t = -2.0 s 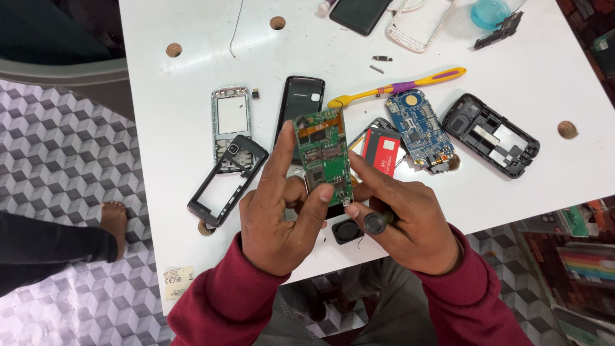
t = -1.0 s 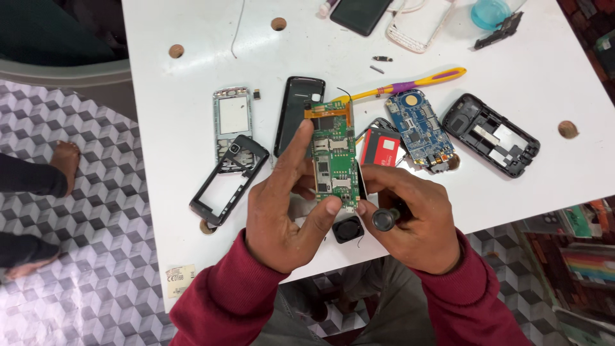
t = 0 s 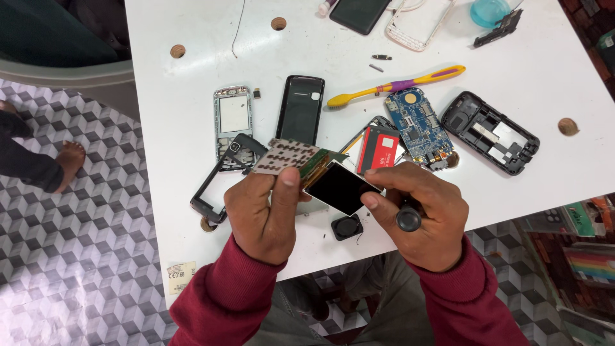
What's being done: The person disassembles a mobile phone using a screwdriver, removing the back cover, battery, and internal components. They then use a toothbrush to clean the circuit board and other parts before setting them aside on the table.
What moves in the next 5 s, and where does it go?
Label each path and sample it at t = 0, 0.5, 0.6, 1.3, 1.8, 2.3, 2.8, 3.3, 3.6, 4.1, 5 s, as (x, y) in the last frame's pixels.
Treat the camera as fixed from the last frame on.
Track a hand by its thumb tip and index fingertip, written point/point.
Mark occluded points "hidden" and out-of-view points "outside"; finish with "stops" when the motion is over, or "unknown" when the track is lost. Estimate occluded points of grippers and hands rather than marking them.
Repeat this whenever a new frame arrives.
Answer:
green circuit board with attached screen and keypad: (318, 173) (320, 178) (320, 177) (322, 176) (327, 188) (336, 192) (359, 205) (356, 197) (358, 192) (387, 163) (380, 169)
black and green screwdriver: (408, 212) (416, 218) (415, 220) (408, 235) (402, 225) (409, 227) (418, 212) (397, 211) (410, 213) (453, 185) (449, 196)
left hand: (288, 172)/(306, 171) (299, 166)/(294, 163) (298, 166)/(295, 165) (299, 172)/(299, 159) (302, 171)/(300, 184) (312, 179)/(312, 172) (347, 210)/(344, 188) (338, 204)/(346, 189) (340, 211)/(346, 182) (333, 197)/(340, 161) (331, 188)/(333, 173)
right hand: (363, 197)/(374, 173) (369, 200)/(376, 187) (368, 201)/(375, 188) (356, 226)/(365, 189) (361, 215)/(361, 198) (367, 217)/(368, 197) (371, 207)/(384, 177) (354, 208)/(363, 180) (360, 204)/(371, 185) (399, 172)/(433, 129) (403, 172)/(417, 160)

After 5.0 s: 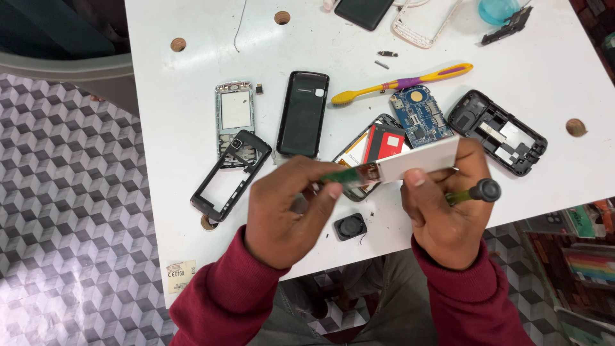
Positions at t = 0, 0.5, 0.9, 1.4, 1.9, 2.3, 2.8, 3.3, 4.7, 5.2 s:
green circuit board with attached screen and keypad: (390, 167) (335, 185) (338, 180) (369, 159) (367, 158) (368, 157) (367, 160) (363, 182) (363, 192) (304, 161)
black and green screwdriver: (461, 196) (392, 207) (399, 194) (449, 158) (444, 156) (444, 156) (443, 158) (446, 179) (427, 189) (424, 177)
left hand: (339, 186)/(341, 170) (303, 167)/(299, 152) (295, 163)/(305, 153) (314, 172)/(311, 165) (295, 167)/(293, 147) (300, 164)/(297, 148) (286, 167)/(281, 139) (292, 169)/(302, 154) (355, 228)/(361, 179) (310, 167)/(275, 121)
right hand: (414, 171)/(428, 158) (349, 218)/(400, 221) (358, 202)/(394, 210) (403, 163)/(407, 153) (397, 162)/(402, 158) (403, 160)/(404, 156) (403, 164)/(405, 156) (396, 179)/(408, 174) (407, 187)/(387, 178) (389, 174)/(387, 167)

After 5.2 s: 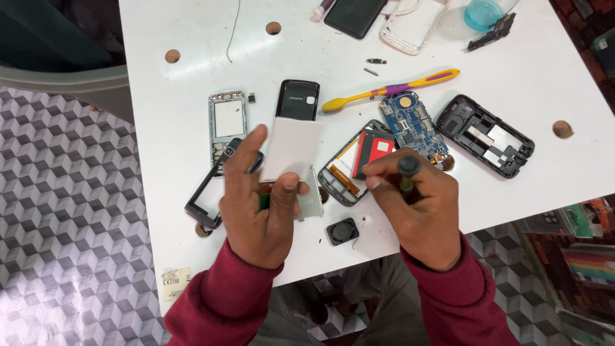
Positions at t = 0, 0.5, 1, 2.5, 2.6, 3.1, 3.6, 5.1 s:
green circuit board with attached screen and keypad: (287, 168) (274, 174) (277, 165) stops
black and green screwdriver: (407, 181) (361, 200) (361, 204) (476, 192) (472, 186) (498, 123) (447, 78) (440, 144)
red and black phone battery: (374, 154) (374, 154) (374, 154) (387, 150) (389, 147) (381, 148) (365, 136) (338, 127)
left hand: (292, 175)/(258, 130) (289, 173)/(265, 135) (277, 166)/(261, 147) (392, 174)/(366, 128) (387, 171)/(371, 123) (384, 165)/(361, 134) (373, 143)/(363, 121) (347, 141)/(335, 113)
right hand: (373, 178)/(370, 172) (350, 200)/(341, 177) (363, 202)/(347, 180) (531, 192)/(444, 157) (519, 184)/(441, 153) (535, 128)/(470, 109) (472, 69)/(400, 79) (405, 154)/(421, 116)

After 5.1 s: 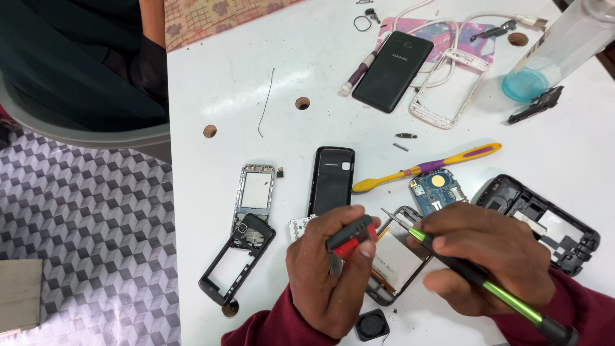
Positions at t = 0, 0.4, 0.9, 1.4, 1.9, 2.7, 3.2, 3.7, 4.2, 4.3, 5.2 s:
black and green screwdriver: (471, 274) (450, 293) (451, 299) (461, 301) (445, 287) (440, 272) (454, 287) (466, 274) (471, 255) (469, 255) (429, 232)
red and black phone battery: (352, 237) (359, 235) (363, 239) (364, 240) (365, 248) (384, 257) (386, 257) (385, 248) (367, 228) (369, 224) (359, 226)
blue circuit board: (441, 196) (441, 196) (441, 196) (441, 196) (441, 196) (441, 196) (441, 196) (441, 196) (441, 196) (441, 196) (410, 195)
left hand: (364, 242)/(353, 210) (369, 239)/(356, 207) (373, 245)/(361, 217) (376, 241)/(364, 223) (385, 254)/(370, 259) (364, 243)/(381, 226) (352, 248)/(376, 230) (390, 261)/(380, 234) (371, 234)/(363, 215) (369, 231)/(364, 208) (403, 298)/(397, 280)
right hand: (427, 277)/(449, 233) (403, 290)/(436, 262) (409, 301)/(438, 267) (427, 332)/(451, 274) (422, 298)/(447, 291) (397, 262)/(397, 249) (400, 254)/(409, 243) (398, 259)/(417, 225) (412, 235)/(430, 200) (413, 227)/(432, 200) (407, 227)/(414, 207)

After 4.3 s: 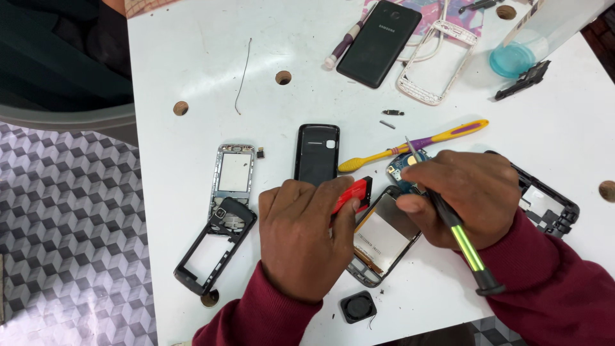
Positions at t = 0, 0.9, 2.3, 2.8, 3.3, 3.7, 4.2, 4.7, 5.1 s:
black and green screwdriver: (451, 221) (412, 202) (368, 247) stops
red and black phone battery: (352, 196) (343, 199) (333, 213) stops
blue circuit board: (409, 171) (393, 166) (313, 184) (320, 184) (304, 183) (302, 216) (317, 184) (313, 184) (301, 178)
yellow and purple toothbrush: (413, 146) (413, 146) (413, 146) (410, 133) (403, 178) (381, 205) (379, 203) (388, 199) (416, 168)
left hand: (351, 203)/(346, 179) (387, 268)/(380, 250) (317, 191)/(276, 139) (324, 184)/(283, 136) (290, 178)/(273, 146) (288, 182)/(277, 156) (300, 184)/(283, 165) (265, 179)/(276, 142) (243, 181)/(268, 145)
right hand: (395, 194)/(414, 167) (389, 197)/(396, 177) (385, 214)/(367, 206) (403, 162)/(390, 140) (380, 178)/(384, 168) (376, 208)/(368, 197) (367, 208)/(371, 194) (382, 194)/(392, 188) (400, 163)/(416, 157)

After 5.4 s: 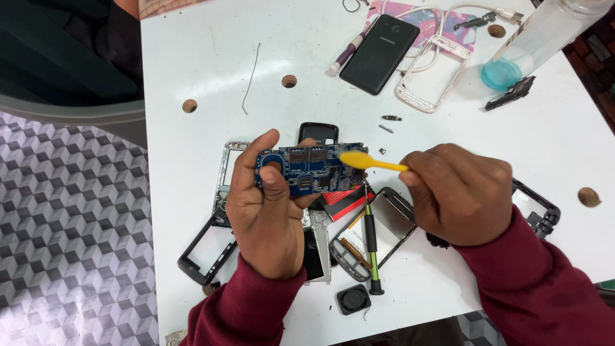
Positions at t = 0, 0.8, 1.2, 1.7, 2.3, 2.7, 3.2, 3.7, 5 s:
blue circuit board: (312, 169) (321, 176) (339, 184) (337, 187) (338, 189) (369, 207) (361, 205) (366, 207) (340, 168)
yellow and purple toothbrush: (413, 170) (429, 169) (414, 199) (409, 201) (409, 202) (421, 210) (440, 223) (446, 226) (409, 175)
left hand: (267, 165)/(277, 133) (279, 164)/(285, 140) (297, 166)/(300, 140) (300, 164)/(305, 142) (315, 178)/(308, 157) (353, 227)/(349, 218) (338, 213)/(321, 193) (338, 224)/(326, 210) (325, 186)/(322, 153)
right hand: (398, 164)/(411, 161) (402, 175)/(423, 155) (401, 200)/(403, 176) (387, 202)/(395, 179) (389, 203)/(402, 184) (380, 205)/(402, 187) (403, 200)/(411, 190) (403, 190)/(417, 191) (392, 169)/(413, 165)

